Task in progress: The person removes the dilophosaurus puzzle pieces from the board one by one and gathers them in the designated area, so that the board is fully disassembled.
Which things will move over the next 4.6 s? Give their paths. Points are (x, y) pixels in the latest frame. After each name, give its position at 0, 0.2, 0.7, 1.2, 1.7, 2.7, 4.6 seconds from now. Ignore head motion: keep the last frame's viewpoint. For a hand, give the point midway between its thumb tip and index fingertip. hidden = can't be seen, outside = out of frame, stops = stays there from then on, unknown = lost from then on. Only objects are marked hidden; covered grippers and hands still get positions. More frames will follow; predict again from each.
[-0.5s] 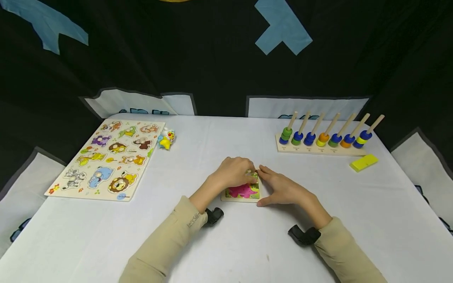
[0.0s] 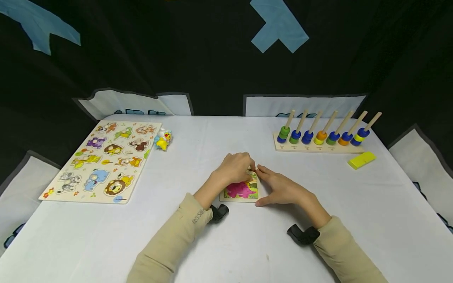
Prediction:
green and brown corner puzzle piece: (252, 172) (252, 173) (252, 173) (251, 173) (253, 170) (222, 160) (217, 172)
left hand: (247, 174) (247, 174) (246, 174) (247, 174) (249, 172) (218, 158) (211, 170)

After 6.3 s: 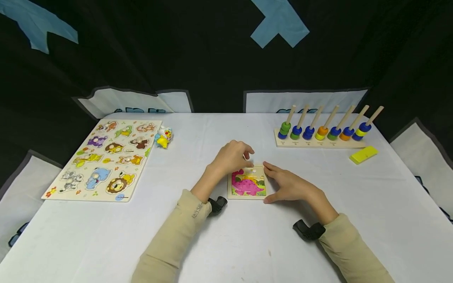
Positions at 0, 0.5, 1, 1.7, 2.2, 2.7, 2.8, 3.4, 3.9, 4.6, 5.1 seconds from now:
cream puzzle piece with pink tab: (248, 171) (249, 171) (249, 170) (250, 170) (250, 170) (250, 170) (250, 170) (249, 167) (247, 165) (229, 158) (208, 160)
left hand: (248, 160) (245, 171) (244, 170) (244, 170) (244, 171) (243, 171) (243, 171) (243, 172) (244, 168) (223, 157) (201, 159)

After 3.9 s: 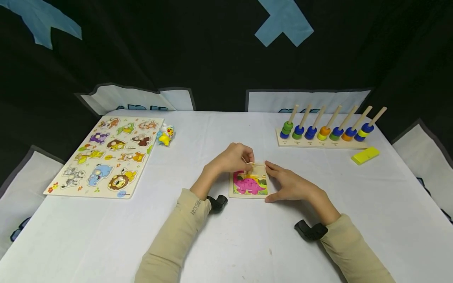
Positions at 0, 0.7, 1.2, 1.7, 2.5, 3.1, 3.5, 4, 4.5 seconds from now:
cream puzzle piece with pink tab: (248, 164) (231, 156) (210, 158) (202, 164) (202, 166) stops
left hand: (246, 167) (225, 156) (202, 157) (195, 162) (196, 164) stops

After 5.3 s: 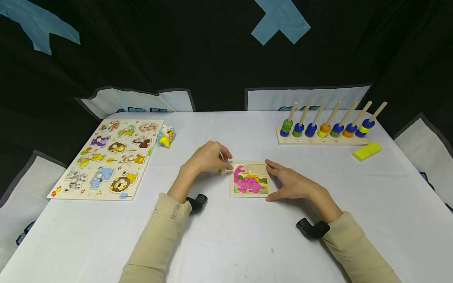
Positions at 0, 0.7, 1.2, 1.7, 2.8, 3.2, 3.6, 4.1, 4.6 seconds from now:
pink dinosaur head puzzle piece: (239, 169) (240, 169) (240, 168) (243, 168) (236, 155) (225, 146) (209, 146) (191, 148) (181, 153)
left hand: (226, 164) (233, 171) (233, 169) (237, 168) (231, 152) (220, 144) (202, 144) (185, 145) (177, 151)

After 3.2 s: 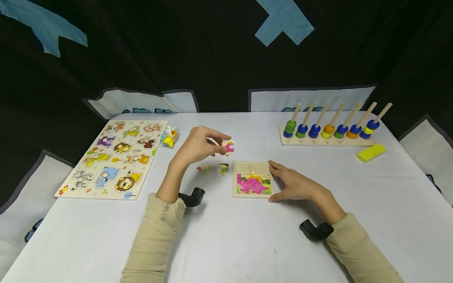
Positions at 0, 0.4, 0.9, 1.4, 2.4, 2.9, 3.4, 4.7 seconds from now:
pink dinosaur head puzzle piece: (228, 147) (212, 147) (195, 148) (185, 153) (184, 168) stops
left hand: (223, 145) (206, 144) (189, 146) (180, 151) (179, 165) (179, 166) (180, 166) (250, 168)

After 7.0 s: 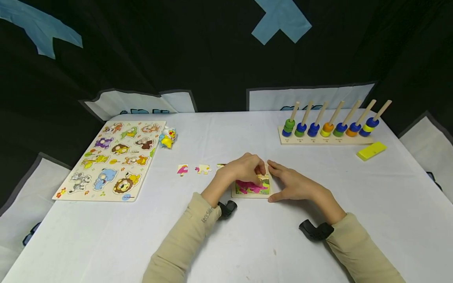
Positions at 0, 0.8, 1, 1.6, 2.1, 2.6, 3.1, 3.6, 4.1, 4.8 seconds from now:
left hand: (257, 180) (252, 176) (249, 179) (245, 180) (246, 179) (242, 173) (250, 174) (255, 176) stops

